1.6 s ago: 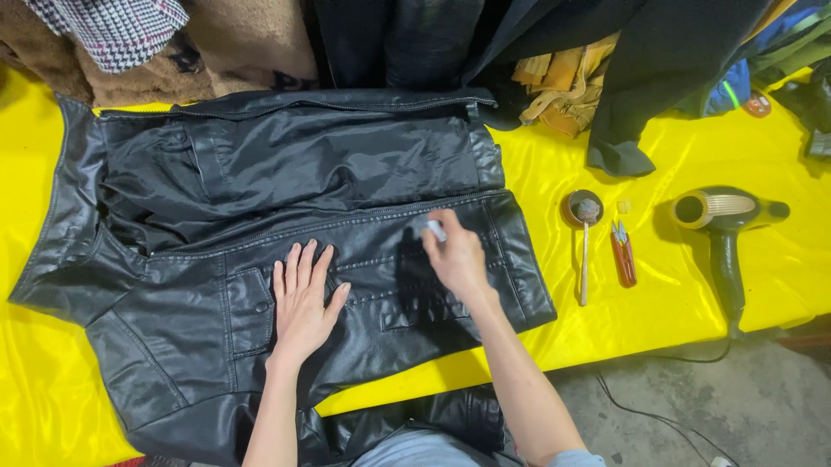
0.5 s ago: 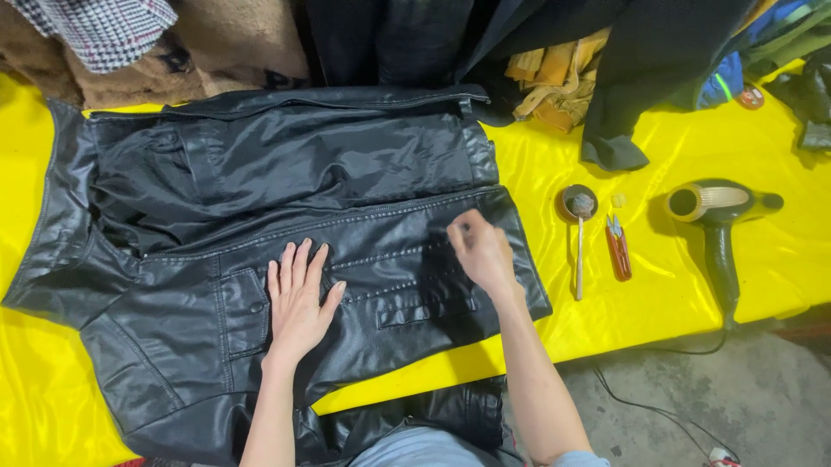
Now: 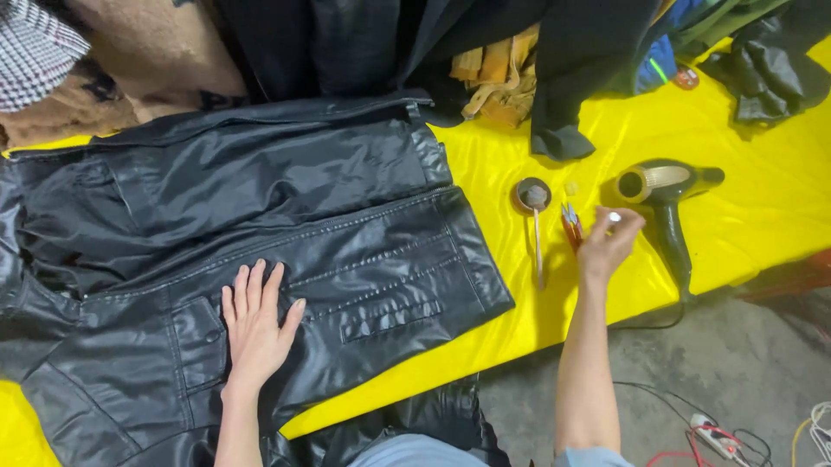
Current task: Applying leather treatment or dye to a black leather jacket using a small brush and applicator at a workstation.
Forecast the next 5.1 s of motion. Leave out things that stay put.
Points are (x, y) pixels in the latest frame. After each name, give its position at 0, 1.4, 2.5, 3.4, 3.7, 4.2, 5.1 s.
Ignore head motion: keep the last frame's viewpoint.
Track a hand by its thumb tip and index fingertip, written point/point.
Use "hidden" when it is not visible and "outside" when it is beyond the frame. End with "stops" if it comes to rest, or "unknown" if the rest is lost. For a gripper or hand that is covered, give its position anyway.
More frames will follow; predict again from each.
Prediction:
black leather jacket: (221, 275) (221, 275) (221, 275) (226, 277) (221, 276) (215, 289) (204, 286)
small clear spray bottle: (612, 223) (611, 241) stops
wooden stick applicator with cloth head: (536, 231) (488, 217) (386, 272) (415, 267) (370, 262) (399, 264) (388, 255)
left hand: (297, 303)/(282, 268) (302, 299)/(283, 269) (301, 302)/(283, 268) (350, 224)/(349, 217) (334, 201)/(338, 212) (298, 163)/(352, 191) (276, 162)/(350, 189)
right hand: (609, 211)/(614, 215) (498, 247)/(504, 235) (417, 306)/(401, 283) (438, 304)/(431, 286) (395, 309)/(385, 279) (427, 308)/(420, 279) (413, 299)/(402, 270)

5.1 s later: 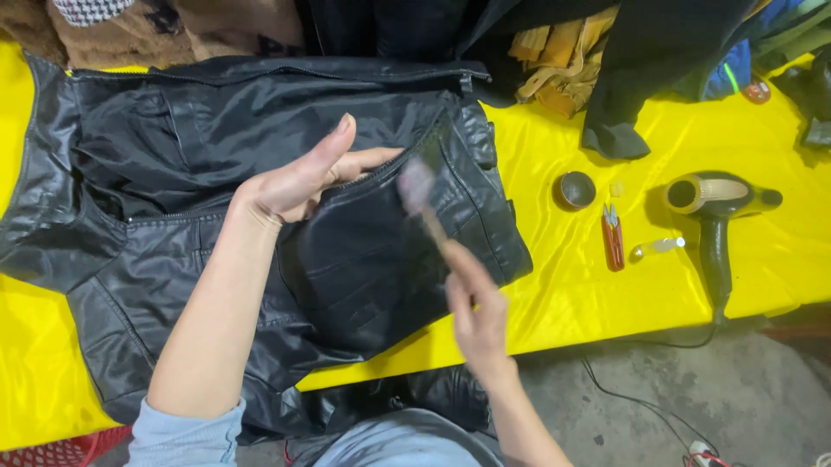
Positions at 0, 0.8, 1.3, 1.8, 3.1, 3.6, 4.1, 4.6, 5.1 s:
wooden stick applicator with cloth head: (434, 227) (473, 221) (399, 260) (453, 232) (420, 240) (461, 220) (482, 207) (451, 229) (411, 251)
left hand: (344, 112)/(403, 155) (406, 114)/(428, 145) (403, 148)/(422, 149) (415, 147)/(436, 141) (404, 136)/(421, 136) (407, 139)/(425, 137) (415, 134)/(431, 134) (420, 134)/(437, 133) (420, 135)/(439, 132)
right hand: (448, 275)/(443, 244) (489, 273)/(484, 243) (427, 293)/(418, 271) (484, 273)/(476, 249) (449, 284)/(443, 260) (480, 262)/(475, 237) (495, 256)/(492, 231) (463, 269)/(458, 247) (445, 283)/(434, 265)

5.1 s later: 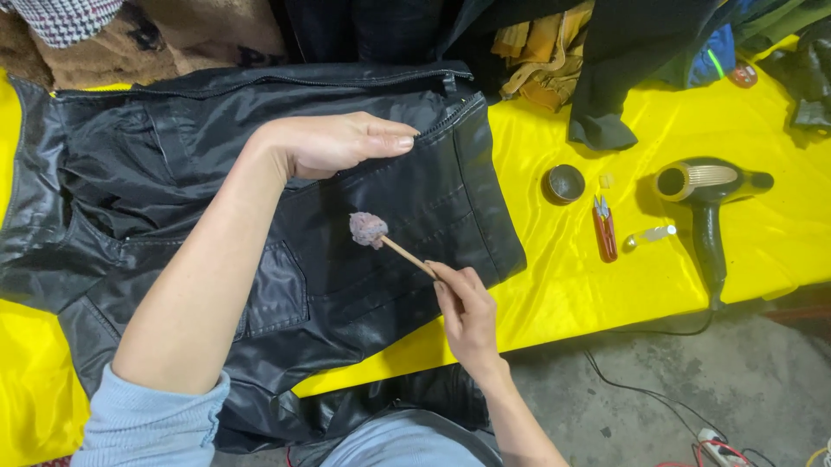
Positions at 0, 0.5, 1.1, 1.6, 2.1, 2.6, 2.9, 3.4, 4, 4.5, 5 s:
black leather jacket: (253, 237) (253, 239) (253, 238) (253, 239) (253, 240) (251, 239) (250, 238) (248, 238) (234, 239) (233, 237) (229, 250)
wooden stick applicator with cloth head: (403, 253) (443, 228) (422, 231) (390, 248) (461, 222) (469, 211) (437, 224) (458, 207) (382, 232) (457, 194) (438, 199)
left hand: (403, 138)/(423, 133) (404, 144)/(422, 139) (407, 143)/(424, 138) (410, 143)/(428, 140) (410, 142)/(429, 141) (407, 127)/(427, 127) (407, 132)/(425, 140) (402, 126)/(412, 115) (404, 112)/(427, 108) (395, 100)/(414, 101) (388, 123)/(404, 115)
right hand: (438, 283)/(426, 265) (466, 263)/(457, 243) (446, 268)/(440, 248) (424, 281)/(415, 262) (482, 256)/(474, 237) (488, 254)/(482, 232) (463, 260)/(455, 243) (475, 247)/(474, 229) (413, 263)/(404, 242) (475, 235)/(470, 216) (453, 248)/(448, 225)

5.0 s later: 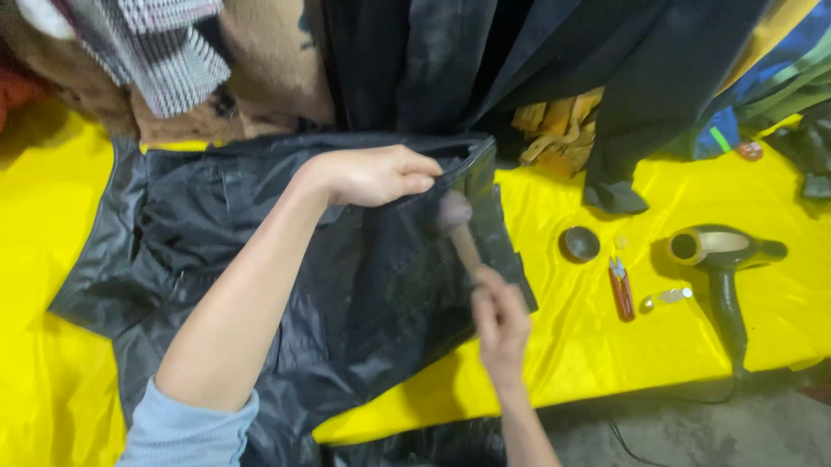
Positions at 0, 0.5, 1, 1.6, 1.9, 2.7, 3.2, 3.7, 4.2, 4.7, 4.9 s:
black leather jacket: (283, 285) (293, 271) (299, 269) (290, 274) (288, 272) (288, 272) (290, 272) (295, 274) stops
wooden stick applicator with cloth head: (467, 250) (419, 281) (477, 255) (440, 260) (478, 243) (477, 247) (461, 255) (432, 256) (465, 250) (463, 263) (438, 248)
left hand: (429, 183)/(442, 176) (441, 177)/(451, 170) (437, 175)/(451, 168) (453, 167)/(472, 169) (445, 164)/(464, 167) (434, 165)/(453, 168) (427, 165)/(444, 173) (430, 170)/(444, 180) (452, 159)/(448, 166) (448, 146)/(448, 172) (458, 151)/(456, 176)
right hand: (480, 296)/(476, 274) (444, 311)/(442, 292) (495, 290)/(486, 274) (460, 293)/(456, 272) (491, 283)/(489, 261) (489, 286)/(485, 264) (468, 292)/(465, 273) (444, 295)/(443, 274) (464, 297)/(465, 279) (458, 309)/(458, 295) (435, 306)/(435, 288)

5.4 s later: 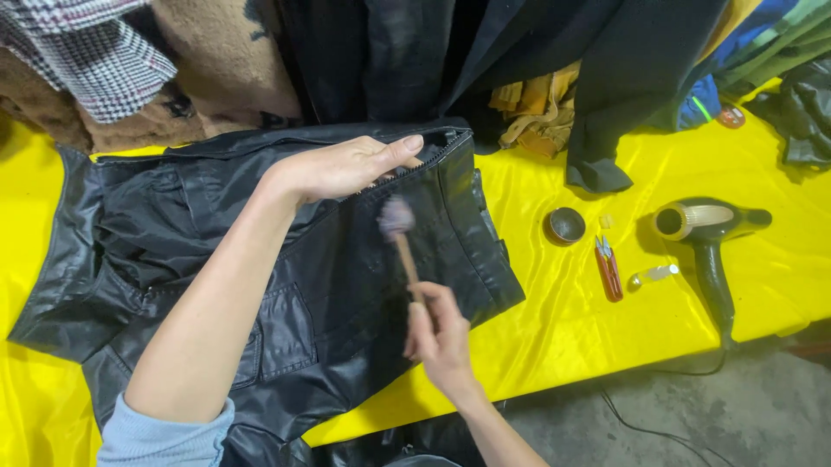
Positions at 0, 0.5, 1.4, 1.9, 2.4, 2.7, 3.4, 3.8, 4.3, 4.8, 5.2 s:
wooden stick applicator with cloth head: (406, 258) (442, 253) (476, 244) (427, 255) (379, 282) (448, 247) (466, 246) (457, 249) (476, 240) (426, 261) (419, 263)
left hand: (418, 143)/(421, 167) (412, 146)/(416, 164) (420, 172)/(439, 167) (417, 188)/(426, 170) (413, 181)/(432, 175) (422, 170)/(431, 184) (404, 184)/(421, 177) (396, 179)/(416, 171) (396, 178)/(416, 170) (402, 182)/(420, 175) (404, 185)/(422, 181)
right hand: (410, 307)/(407, 292) (440, 298)/(438, 288) (489, 276)/(485, 263) (453, 293)/(446, 276) (418, 310)/(411, 290) (467, 280)/(462, 264) (486, 279)/(482, 263) (474, 278)/(472, 262) (495, 272)/(494, 257) (449, 288)/(446, 271) (444, 289)/(440, 275)

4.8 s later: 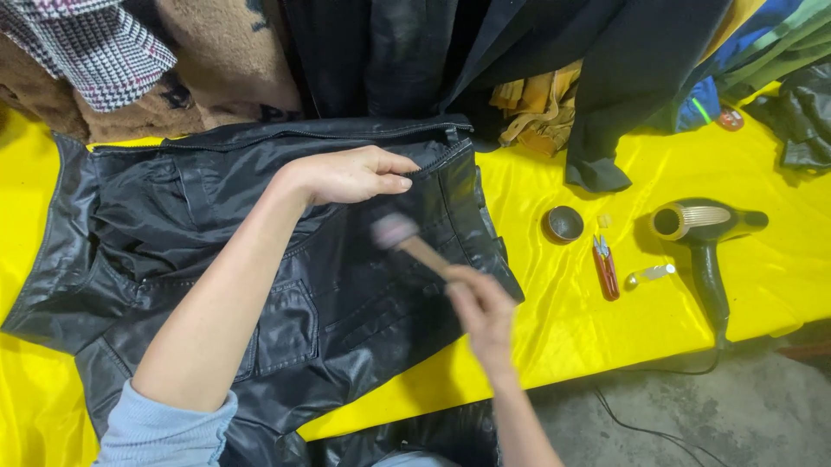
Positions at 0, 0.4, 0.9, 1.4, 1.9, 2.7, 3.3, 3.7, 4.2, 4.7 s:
wooden stick applicator with cloth head: (426, 256) (418, 258) (396, 264) (388, 266) (433, 244) (437, 253) (431, 259) (419, 259) (405, 248) (399, 263)
left hand: (403, 177)/(421, 169) (404, 179)/(422, 176) (426, 155)/(425, 182) (429, 150)/(424, 175) (426, 150)/(418, 173) (416, 164)/(419, 180) (421, 186)/(417, 187) (416, 177)/(382, 187) (414, 167)/(400, 198) (410, 167)/(399, 195)
right hand: (448, 283)/(445, 266) (443, 284)/(439, 270) (420, 288)/(417, 273) (419, 289)/(415, 275) (457, 277)/(453, 260) (455, 283)/(454, 268) (424, 310)/(425, 294) (399, 312)/(394, 297) (383, 309)/(381, 294) (381, 315)/(379, 307)

